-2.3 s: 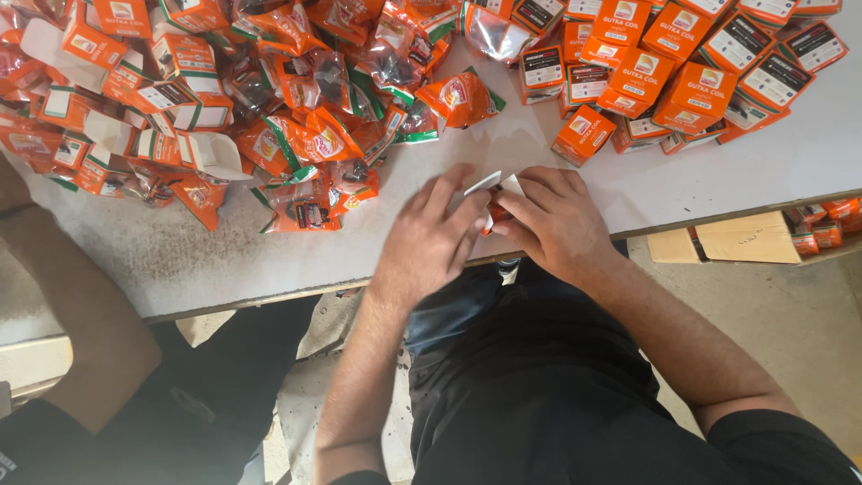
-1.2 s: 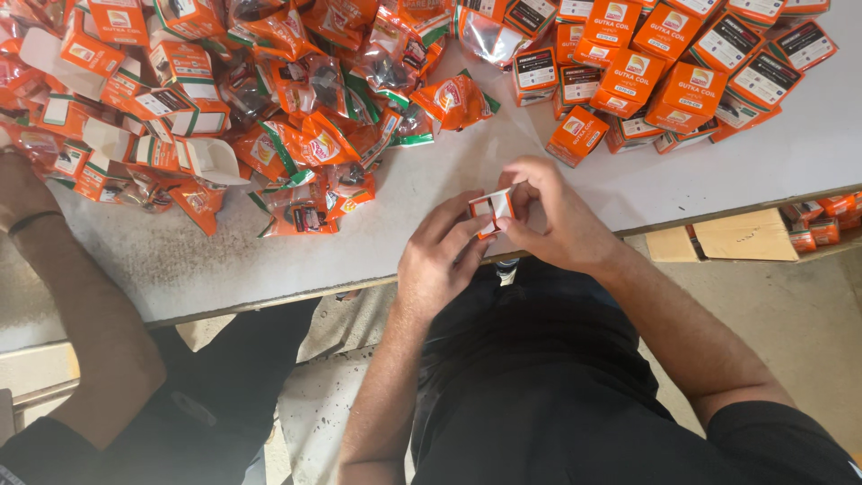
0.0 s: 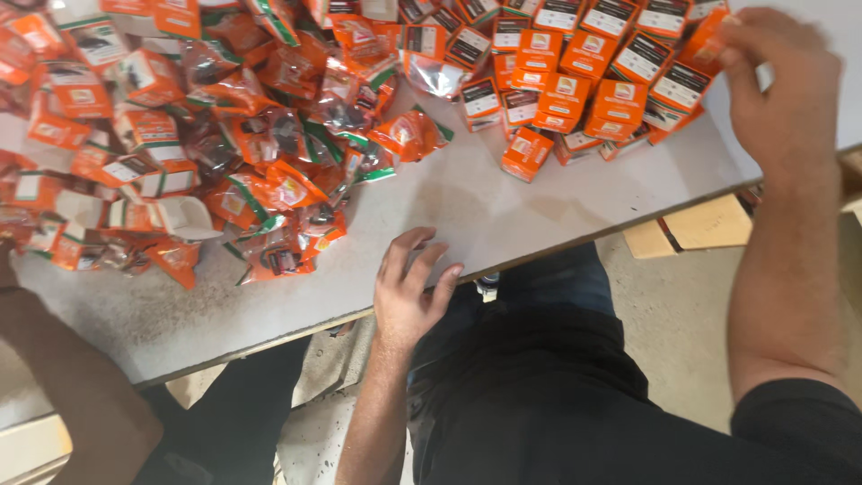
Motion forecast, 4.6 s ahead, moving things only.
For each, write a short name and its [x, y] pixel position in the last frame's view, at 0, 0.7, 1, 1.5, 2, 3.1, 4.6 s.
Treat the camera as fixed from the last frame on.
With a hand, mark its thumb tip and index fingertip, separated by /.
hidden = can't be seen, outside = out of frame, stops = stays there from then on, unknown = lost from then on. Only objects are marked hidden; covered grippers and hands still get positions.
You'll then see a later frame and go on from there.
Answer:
orange plastic packet with part: [411, 135] [417, 120] [499, 181] [523, 193] hidden [489, 224] [465, 230]
small orange carton: hidden [354, 3] [354, 3] [354, 3] hidden [456, 225] [460, 227]
left hand: [453, 265]/[438, 243] [414, 143]/[418, 120] [474, 232]/[471, 186] [479, 120]/[477, 122] unknown
right hand: [741, 53]/[750, 21] [468, 220]/[460, 186] [487, 194]/[494, 139] [501, 209]/[514, 153] [506, 214]/[508, 223] [489, 248]/[501, 212] [476, 251]/[469, 219]

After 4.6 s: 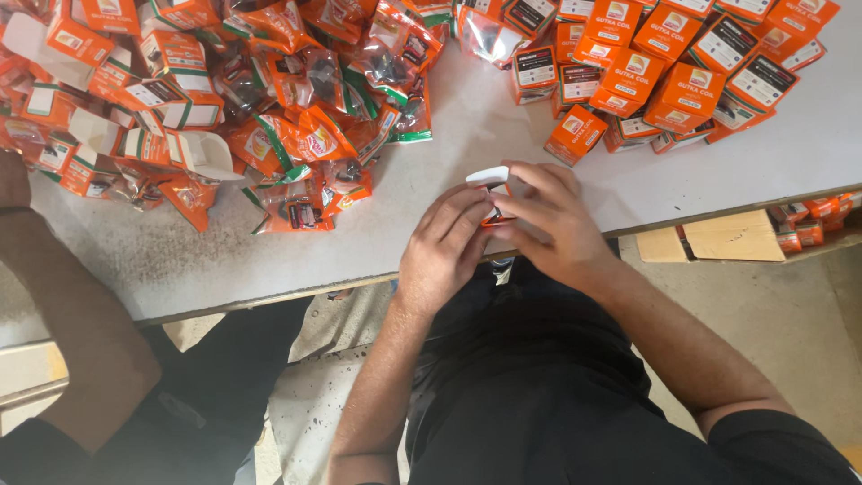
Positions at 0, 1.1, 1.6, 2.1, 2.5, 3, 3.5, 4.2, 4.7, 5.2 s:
small orange carton: [493, 202] [494, 205] [753, 6] [750, 16] stops
orange plastic packet with part: hidden hidden [397, 15] [513, 195] [564, 214] [528, 207] [555, 199] [491, 211] [499, 206] hidden
small orange carton: hidden hidden hidden outside outside [488, 217] [496, 208] [485, 205] [496, 200] [494, 200]
left hand: [492, 231]/[490, 202] [481, 243]/[483, 225] [411, 85]/[422, 46] [504, 174]/[512, 166] outside [458, 240]/[469, 221] [500, 233]/[486, 190] [498, 231]/[486, 196] [493, 243]/[491, 210] [495, 232]/[493, 209]
right hand: [502, 230]/[501, 195] [506, 234]/[498, 217] [719, 58]/[758, 12] [506, 195]/[517, 151] [525, 204]/[546, 209] [504, 200]/[509, 177] [539, 224]/[565, 180] [505, 218]/[496, 196] [500, 240]/[491, 199] [509, 227]/[497, 199]

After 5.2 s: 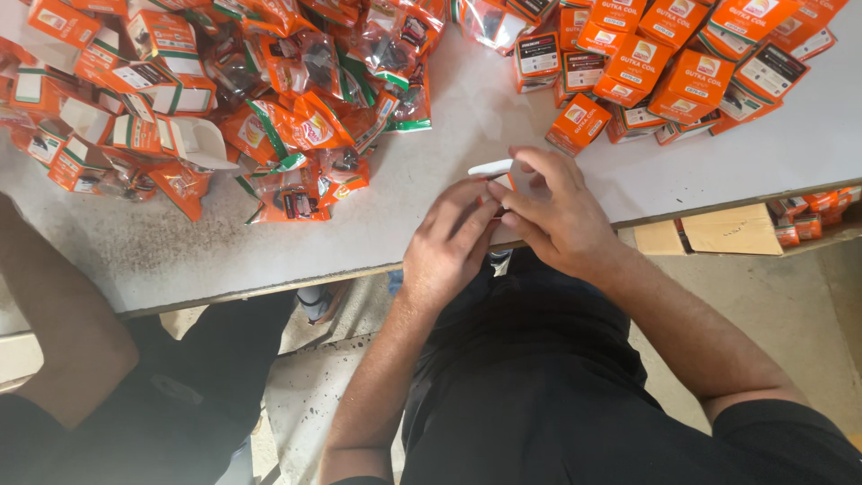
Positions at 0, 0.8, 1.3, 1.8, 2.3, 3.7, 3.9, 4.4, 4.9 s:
small orange carton: [494, 190] [497, 199] [496, 197] outside [685, 12] stops
clear and orange plastic packet: [488, 24] [488, 24] [488, 24] [488, 24] [520, 178] [527, 192] [522, 189] [501, 185] [489, 200]
small orange carton: hidden hidden hidden outside outside [478, 196] [484, 193] [482, 188] [485, 195]
left hand: [495, 223]/[494, 200] [492, 222]/[463, 197] [480, 231]/[480, 211] [440, 59]/[446, 13] [501, 173]/[511, 165] [461, 231]/[452, 210] [488, 234]/[462, 206] [487, 225]/[468, 170] [492, 227]/[476, 172]
right hand: [510, 218]/[497, 189] [501, 210]/[501, 186] [505, 229]/[500, 203] [677, 53]/[715, 18] [496, 198]/[538, 113] [500, 185]/[508, 177] [502, 192]/[517, 166] [508, 218]/[482, 188] [502, 218]/[491, 184]

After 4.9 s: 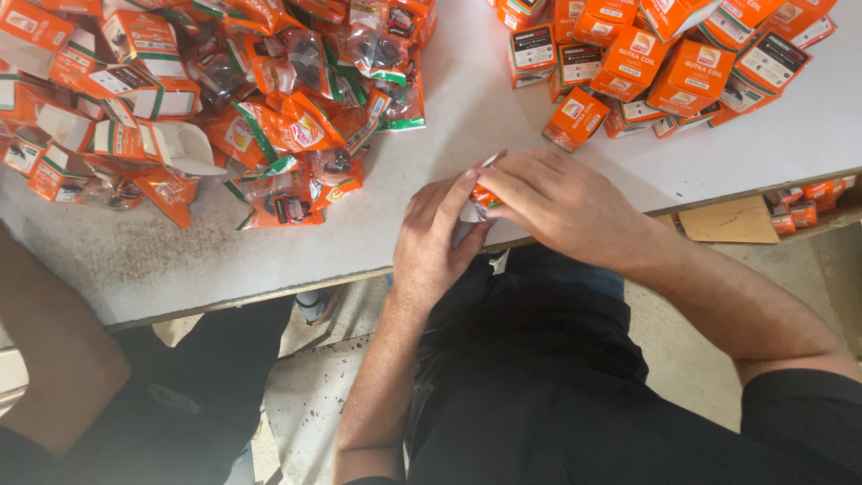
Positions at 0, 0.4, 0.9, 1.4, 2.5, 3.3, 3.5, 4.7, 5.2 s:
clear and orange plastic packet: [485, 197] [486, 196] [492, 179] hidden hidden hidden hidden hidden hidden
small orange carton: [481, 193] [486, 189] [494, 176] [494, 188] [494, 203] [733, 22] [741, 23] stops
orange plastic packet with part: [377, 48] [377, 48] [377, 48] [377, 48] [377, 48] [374, 26] [373, 21] [576, 177] [521, 199]
small orange carton: [397, 16] [397, 16] [397, 16] [397, 16] [397, 16] [397, 16] [397, 16] [426, 40] [477, 204]
left hand: [488, 224]/[471, 168] [483, 225]/[469, 183] [479, 218]/[485, 188] [491, 222]/[490, 196] [477, 230]/[482, 215] [406, 92]/[408, 55] [385, 39]/[394, 15] [423, 75]/[428, 21] [439, 237]/[460, 205]
right hand: [499, 215]/[486, 181] [491, 223]/[488, 178] [494, 210]/[504, 157] [503, 201]/[501, 173] [513, 226]/[487, 200] [726, 81]/[752, 33] [677, 127]/[695, 100] [547, 157]/[541, 177] [494, 197]/[475, 158]

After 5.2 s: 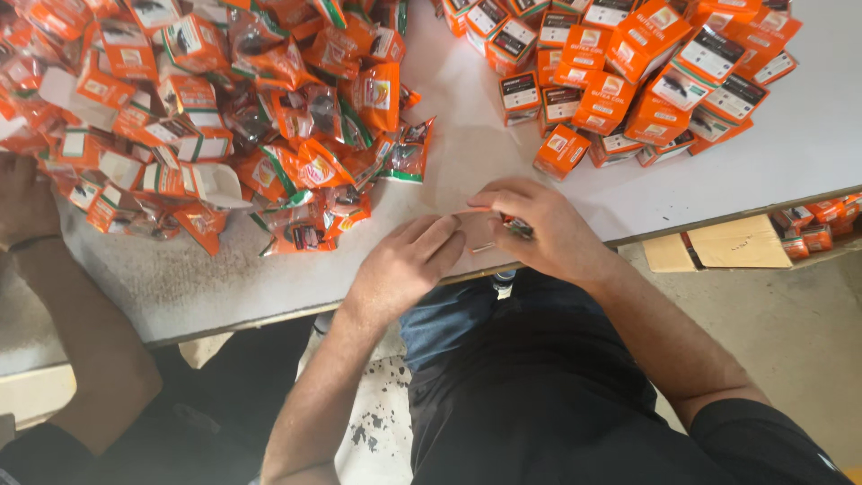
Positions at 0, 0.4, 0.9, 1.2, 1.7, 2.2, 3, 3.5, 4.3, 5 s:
orange plastic packet with part: [517, 226] [522, 228] [545, 204] [490, 214] [477, 219] [479, 225] [490, 219] hidden hidden hidden
small orange carton: [475, 232] [477, 227] [479, 215] [471, 214] [472, 213] [477, 211] [472, 210] [472, 215] [481, 223] [552, 96]
left hand: [444, 263]/[462, 233] [492, 263]/[465, 243] [491, 248]/[469, 192] [483, 251]/[467, 194] [496, 244]/[468, 195] [491, 249]/[473, 205] [483, 243]/[484, 210] [472, 250]/[483, 226] [483, 247]/[475, 232] [565, 150]/[548, 63]
right hand: [495, 225]/[475, 190] [502, 216]/[507, 210] [528, 231]/[542, 175] [505, 255]/[485, 227] [509, 224]/[496, 209] [493, 242]/[479, 207] [492, 239]/[492, 193] [490, 226]/[486, 202] [491, 250]/[488, 228] [653, 156]/[807, 70]

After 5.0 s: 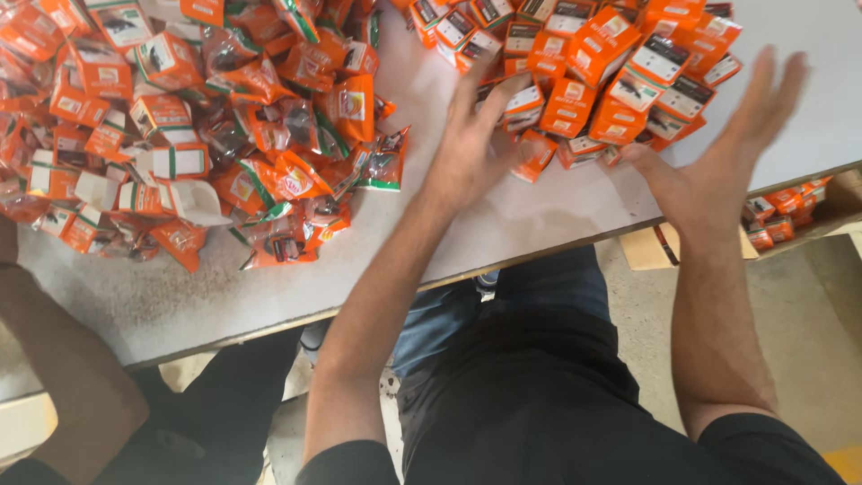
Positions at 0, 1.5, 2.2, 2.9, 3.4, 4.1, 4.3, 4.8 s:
small orange carton: [519, 104] [548, 75] stops
orange plastic packet with part: [353, 108] [516, 173] [524, 194] [493, 215] [505, 196] [477, 212] stops
small orange carton: hidden hidden outside [449, 217] [463, 210] [462, 213] [463, 204] [468, 205]
left hand: [536, 155]/[513, 73] [452, 26]/[459, 26] outside [440, 239]/[446, 222] [481, 250]/[451, 209] [476, 240]/[457, 190] [483, 237]/[461, 192] [481, 239]/[459, 203]
right hand: [618, 157]/[750, 72] [511, 169]/[504, 139] [514, 167]/[512, 194] [473, 207]/[477, 193] [486, 202]/[498, 182] [478, 230]/[458, 214] [469, 221]/[473, 210] [490, 226]/[473, 201]

